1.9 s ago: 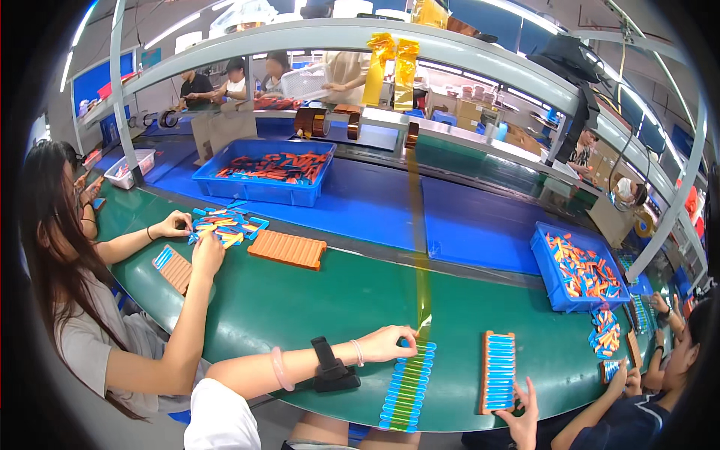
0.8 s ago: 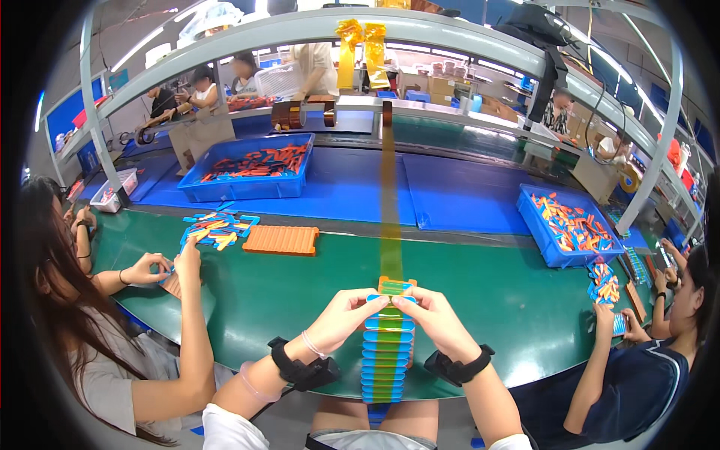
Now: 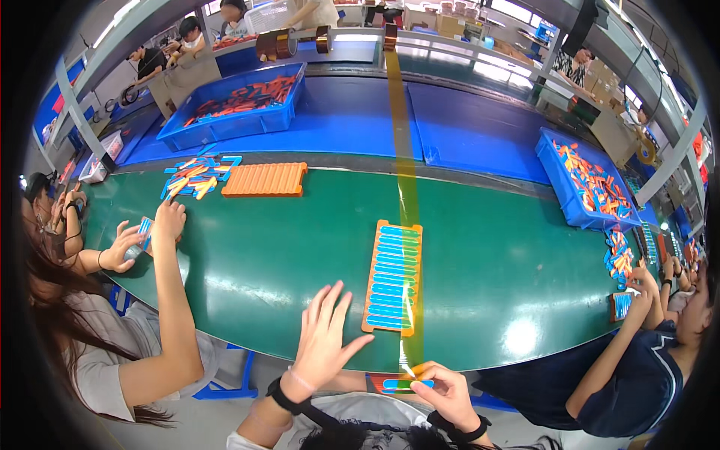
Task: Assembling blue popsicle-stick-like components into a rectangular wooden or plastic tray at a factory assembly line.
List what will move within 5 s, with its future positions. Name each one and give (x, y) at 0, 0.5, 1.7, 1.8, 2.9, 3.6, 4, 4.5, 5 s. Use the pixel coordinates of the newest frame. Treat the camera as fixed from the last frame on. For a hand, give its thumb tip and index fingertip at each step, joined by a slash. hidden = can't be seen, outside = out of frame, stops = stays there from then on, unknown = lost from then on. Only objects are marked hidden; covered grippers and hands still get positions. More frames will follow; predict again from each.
yellow tape strip with blue sticks: (407, 384) (409, 378) (412, 338) (412, 337) (414, 308) (415, 308) (400, 300) (344, 309) (358, 310)
orange grooved tray: (394, 278) (394, 278) (394, 278) (394, 278) (394, 278) (394, 278) (394, 278) (384, 240) (493, 198)
left hand: (365, 339)/(355, 305) (382, 377)/(378, 337) (381, 385)/(380, 385) (381, 385)/(380, 385) (412, 186)/(414, 199) (418, 209)/(396, 196) (376, 176)/(401, 181) (342, 246)/(353, 234) (360, 261)/(371, 262)
right hand: (411, 387)/(413, 385) (422, 377)/(434, 366) (436, 365)/(456, 361) (433, 364)/(455, 358) (418, 348)/(431, 336) (426, 229)/(434, 221) (438, 282)/(457, 249) (402, 268)/(364, 235) (494, 234)/(487, 189)

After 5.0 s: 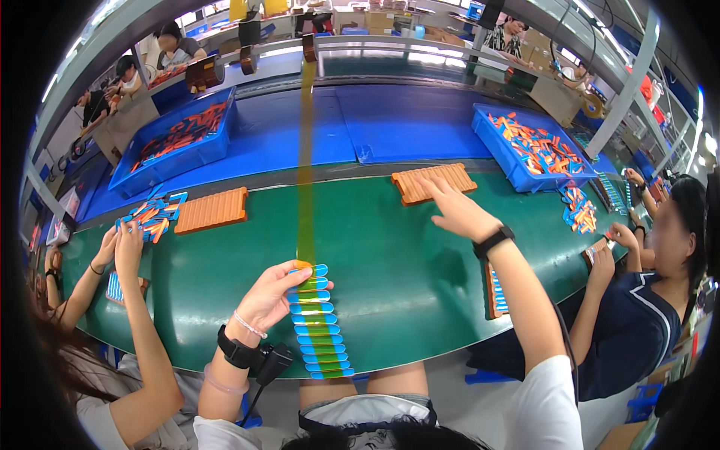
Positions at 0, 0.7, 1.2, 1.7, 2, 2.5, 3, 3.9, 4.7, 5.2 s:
yellow tape strip with blue sticks: (316, 318) (317, 319) (292, 320) (327, 312) (373, 363) (375, 382) (378, 379) (366, 326) (361, 313) (366, 316)
orange grooved tray: (496, 290) (483, 282) (336, 287) (339, 308) (339, 308) (334, 291) (354, 317) stops
left hand: (307, 271)/(319, 269) (300, 268)/(310, 269) (265, 267)/(280, 271) (317, 254)/(318, 262) (366, 371)/(362, 370) (338, 348)/(321, 315) (359, 390)/(339, 354) (349, 386)/(372, 371) (336, 192)/(344, 200) (345, 212)/(350, 218)
right hand: (439, 217)/(423, 176) (465, 335)/(513, 295) (330, 345)/(367, 293) (330, 250)/(330, 259) (377, 365)/(378, 364) (381, 382)/(386, 381) (392, 372)/(405, 362) (421, 342)/(432, 337) (369, 353)/(382, 338) (345, 255)/(359, 245)

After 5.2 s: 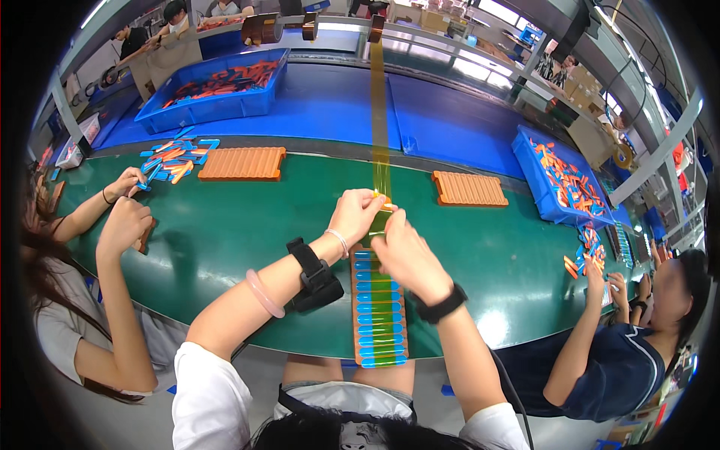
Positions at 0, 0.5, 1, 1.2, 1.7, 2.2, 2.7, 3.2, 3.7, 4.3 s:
yellow tape strip with blue sticks: (381, 304) (363, 290) (338, 290) (326, 299) (326, 302) (334, 303) (341, 304) (336, 303) (336, 304) (327, 301)
orange grooved tray: (378, 306) (378, 306) (397, 284) (449, 251) (475, 186) (488, 193) (502, 196) stops
orange grooved tray: hidden (605, 295) (605, 295) (605, 295) (605, 295) (605, 295) (605, 295) (605, 295) (605, 295) (421, 299)
left hand: (384, 197)/(385, 204) (341, 139)/(367, 132) (330, 168)/(348, 163) (325, 199)/(343, 209) (311, 216)/(337, 233) (322, 242)/(345, 250) (334, 255)/(354, 260) (327, 253)/(344, 256) (326, 252)/(343, 254) (310, 248)/(330, 251)
right hand: (378, 238)/(393, 231) (404, 261)/(420, 230) (408, 314)/(395, 247) (455, 276)/(445, 215) (461, 197)/(447, 168) (474, 213)/(463, 181) (454, 237)/(441, 199) (436, 366)/(444, 342) (455, 350)/(505, 330) (394, 356)/(455, 320)

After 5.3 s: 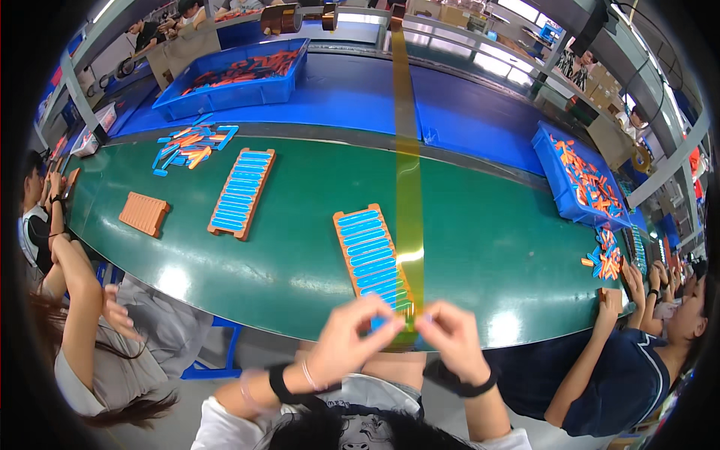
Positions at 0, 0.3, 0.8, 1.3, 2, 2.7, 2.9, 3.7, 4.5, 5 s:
yellow tape strip with blue sticks: (405, 321) (402, 372) (395, 375) (388, 373) (389, 331) (398, 308) (399, 301) (403, 296) (354, 297) (354, 297)
orange grooved tray: (372, 262) (372, 262) (378, 283) (395, 295) (395, 295) (395, 295) (395, 295) (395, 295) (426, 274) (507, 189)
left hand: (397, 328)/(391, 325) (390, 375)/(386, 367) (364, 348)/(353, 306) (371, 365)/(364, 317) (365, 361)/(395, 361) (382, 242)/(382, 230) (405, 166)/(397, 175) (412, 196)/(381, 178) (282, 248)/(270, 209) (223, 246)/(208, 217)
right hand: (417, 326)/(416, 327) (412, 372)/(413, 372) (412, 366)/(423, 355) (408, 361)/(425, 357) (408, 360)/(426, 356) (402, 331)/(418, 322) (399, 330)/(416, 321) (422, 211)/(431, 203) (416, 278)/(406, 230) (440, 214)/(441, 195)

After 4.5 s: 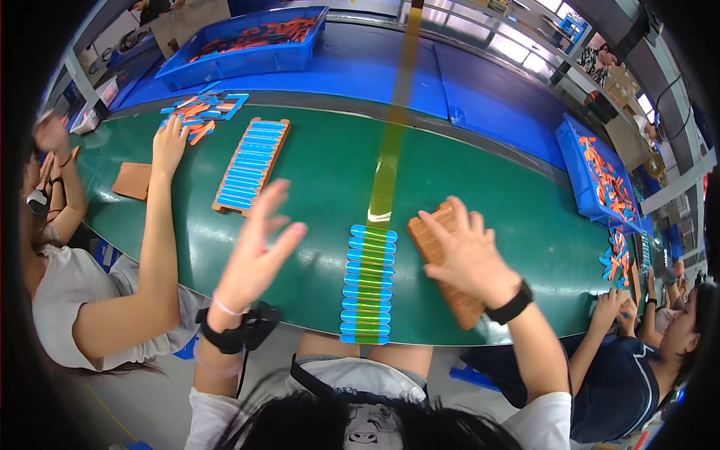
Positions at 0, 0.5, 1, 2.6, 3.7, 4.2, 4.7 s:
yellow tape strip with blue sticks: (369, 283) (369, 283) (374, 282) (429, 376) (399, 335) (406, 297) (411, 288)
orange grooved tray: (450, 264) (534, 180) stops
orange grooved tray: (252, 165) (252, 165) (287, 184) (395, 278) (411, 286) stops
left hand: (297, 232)/(285, 187) (228, 225)/(213, 192) (271, 244)/(263, 220) (383, 358)/(404, 340) (378, 351)/(392, 332) (373, 358)/(401, 355) (382, 321)/(397, 325)
right hand: (436, 267)/(430, 215) (465, 200)/(467, 181) (382, 231)/(376, 242) (433, 373)/(434, 366) (416, 355)/(434, 350) (463, 340)/(478, 336) (418, 329)/(436, 320)

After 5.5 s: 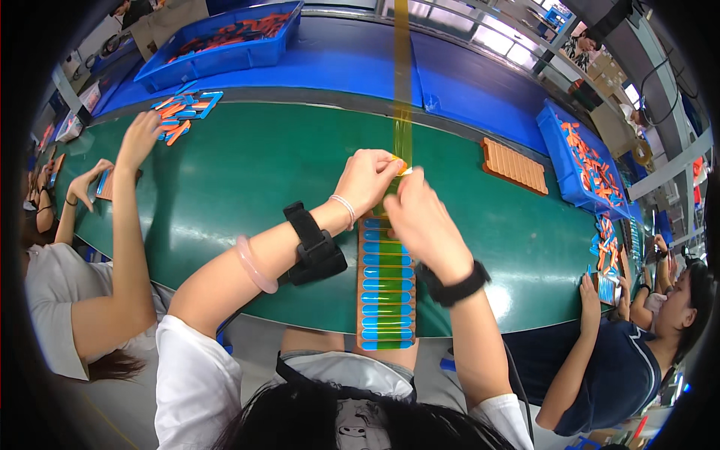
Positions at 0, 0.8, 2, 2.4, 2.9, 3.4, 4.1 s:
yellow tape strip with blue sticks: (388, 279) (448, 269) (372, 271) stops
left hand: (400, 160)/(400, 168) (387, 175)/(397, 133) (271, 181)/(278, 158) (277, 348)/(279, 351) (238, 194)/(245, 200) (276, 304)/(279, 309) (331, 332)/(329, 327)
right hand: (391, 197)/(407, 186) (511, 274)/(482, 237) (412, 336)/(417, 309) (427, 365)/(421, 367) (534, 346)/(546, 327) (562, 328)/(548, 325) (432, 330)/(436, 319)

